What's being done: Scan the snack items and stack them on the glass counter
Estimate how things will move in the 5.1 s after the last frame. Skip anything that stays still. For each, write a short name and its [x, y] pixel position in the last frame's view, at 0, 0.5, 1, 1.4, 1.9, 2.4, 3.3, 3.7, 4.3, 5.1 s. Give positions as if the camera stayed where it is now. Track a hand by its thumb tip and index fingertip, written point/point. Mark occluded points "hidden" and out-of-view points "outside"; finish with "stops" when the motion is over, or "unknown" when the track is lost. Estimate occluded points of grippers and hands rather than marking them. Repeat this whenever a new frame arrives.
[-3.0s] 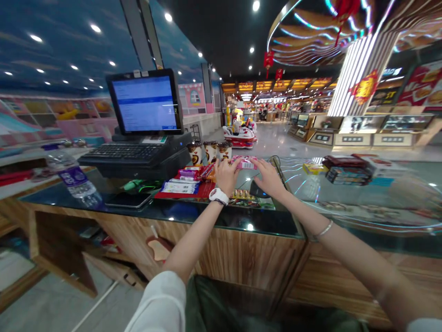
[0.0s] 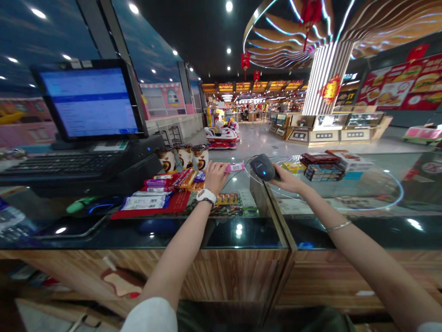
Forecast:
pink candy pack: [234, 168] [235, 169] [233, 170] [233, 170] [233, 169] [237, 168] [243, 167] [263, 166] [298, 159] [292, 153]
black barcode scanner: [264, 168] [264, 173] [261, 176] [261, 176] [257, 181] [252, 189] [247, 192] [249, 187] stops
left hand: [228, 172]/[230, 165] [229, 173]/[231, 166] [225, 174]/[229, 168] [225, 174]/[228, 168] [226, 173]/[230, 168] [230, 172]/[233, 166] [235, 171]/[238, 164] [254, 170]/[258, 162] [293, 175]/[293, 161] [285, 162]/[288, 160]
right hand: [267, 180]/[263, 167] [271, 182]/[269, 176] [267, 185]/[265, 175] [267, 185]/[265, 174] [264, 190]/[261, 178] [263, 193]/[250, 186] [263, 184]/[252, 178] [267, 171]/[264, 161] [307, 167]/[302, 158] [300, 160]/[296, 157]

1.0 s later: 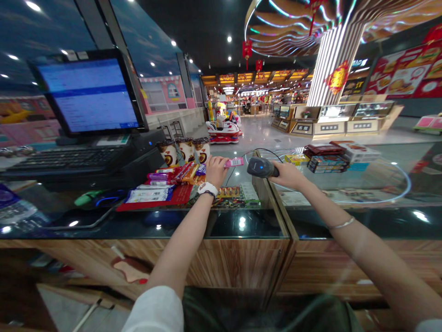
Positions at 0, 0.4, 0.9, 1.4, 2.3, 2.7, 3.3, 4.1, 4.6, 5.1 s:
pink candy pack: [233, 162] [234, 163] [234, 162] [238, 160] [244, 159] [264, 158] [300, 150] [294, 145] stops
black barcode scanner: [262, 168] [262, 168] [258, 173] [253, 181] [248, 184] [249, 180] stops
left hand: [226, 167]/[230, 161] [226, 167]/[229, 161] [227, 166]/[231, 160] [231, 165]/[234, 159] [236, 164]/[239, 156] [255, 163]/[259, 154] [295, 167]/[295, 152] [287, 154]/[290, 152] [287, 160]/[292, 157] [286, 161]/[291, 155]
right hand: [269, 177]/[267, 168] [269, 177]/[267, 166] [266, 182]/[263, 171] [264, 185]/[251, 178] [265, 176]/[253, 170] [269, 163]/[265, 153] [310, 159]/[304, 150] [303, 151]/[298, 148] [303, 154]/[300, 152] [305, 159]/[297, 151]

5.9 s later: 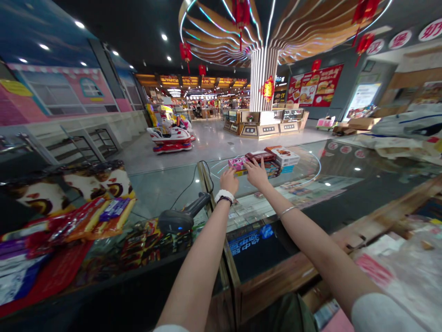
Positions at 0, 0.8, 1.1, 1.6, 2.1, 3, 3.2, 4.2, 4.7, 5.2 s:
white and blue snack bar: [14, 289] [14, 289] [14, 289] [14, 289] [14, 289] [14, 289] [9, 303] [73, 267] [145, 215] [186, 190]
left hand: [234, 179]/[238, 171] [233, 182]/[233, 168] [228, 190]/[230, 172] [186, 223]/[190, 199] [79, 281]/[88, 247] outside outside/[10, 309] [17, 312]/[41, 290] [122, 236]/[129, 227] [175, 202]/[181, 196]
right hand: [248, 171]/[243, 164] [244, 177]/[240, 163] [238, 181]/[234, 165] unknown

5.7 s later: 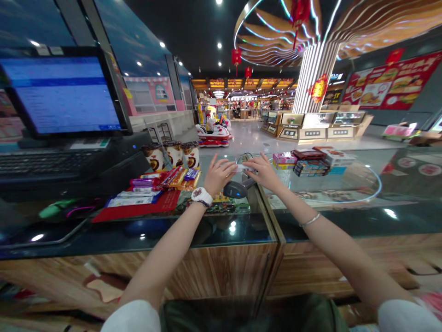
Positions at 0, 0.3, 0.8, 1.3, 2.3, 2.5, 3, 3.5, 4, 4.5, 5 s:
black barcode scanner: [237, 189] [237, 189] [237, 190] [243, 183] [256, 173] [256, 173] [255, 175] [245, 183] [239, 191] [242, 187] [242, 187]
white and blue snack bar: [240, 168] [241, 165] [233, 166] [232, 167] [229, 168] [229, 168] [229, 168] [230, 168] [231, 168] [236, 168] [253, 168]
left hand: [235, 173]/[239, 168] [230, 171]/[233, 167] [224, 172]/[226, 169] [224, 172]/[226, 169] [222, 174]/[224, 170] [221, 174]/[223, 171] [222, 173]/[223, 170] [222, 173]/[224, 170] [223, 174]/[226, 170] [228, 173]/[231, 169] [252, 174]/[254, 170]
right hand: [246, 171]/[241, 166] [251, 170]/[247, 155] [251, 192]/[235, 183] [253, 187]/[241, 181] [260, 181]/[260, 177] [260, 182]/[260, 176] [259, 183]/[258, 175] [256, 191]/[245, 182] [252, 194]/[239, 186] [254, 180]/[244, 175] [261, 173]/[255, 171]

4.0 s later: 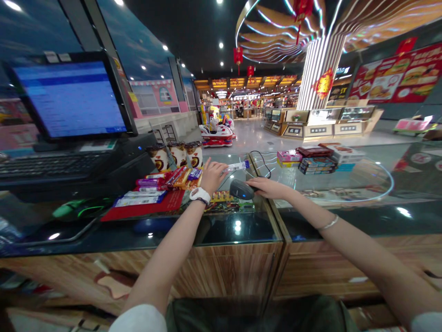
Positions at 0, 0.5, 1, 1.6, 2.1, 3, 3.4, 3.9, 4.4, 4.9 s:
white and blue snack bar: [235, 167] [239, 166] [257, 167] [286, 162] [276, 165] [277, 168] stops
left hand: [227, 172]/[229, 168] [231, 172]/[234, 167] [256, 172]/[258, 168] [283, 169]/[290, 162] [282, 176]/[275, 173] [280, 175]/[277, 172] [281, 175]/[277, 171] [279, 175]/[278, 164] [252, 174]/[251, 160] [198, 196]/[197, 181]
right hand: [256, 192]/[242, 185] [258, 178]/[248, 173] [265, 170]/[258, 169] [299, 164]/[291, 161] [291, 164]/[286, 161] [281, 176]/[280, 169] [282, 174]/[282, 167] [282, 176]/[281, 164] [261, 176]/[257, 160] [204, 197]/[198, 179]

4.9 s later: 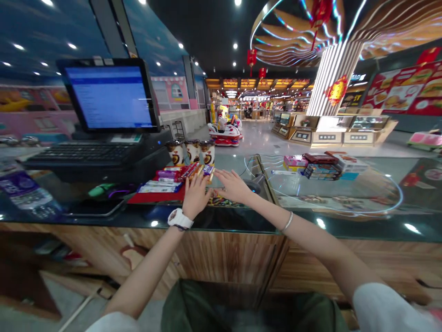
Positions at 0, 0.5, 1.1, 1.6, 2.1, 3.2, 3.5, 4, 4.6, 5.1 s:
white and blue snack bar: [157, 189] [157, 189] [157, 189] [166, 194] [169, 193] [231, 170] [246, 166] [251, 161] [252, 164] [247, 162]
left hand: [210, 188]/[210, 175] [167, 194]/[167, 184] [164, 196]/[166, 185] [163, 197]/[167, 191] [163, 195]/[170, 193] [225, 173]/[227, 167] [239, 169]/[242, 161] [241, 166]/[244, 162] [239, 168]/[245, 164] [236, 166]/[240, 162]
right hand: [216, 190]/[212, 173] [182, 202]/[177, 187] [174, 200]/[174, 189] [177, 199]/[175, 193] [179, 197]/[177, 196] [239, 173]/[234, 169] [253, 169]/[248, 164] [257, 165]/[258, 158] [260, 164]/[262, 168] [264, 173]/[257, 167]

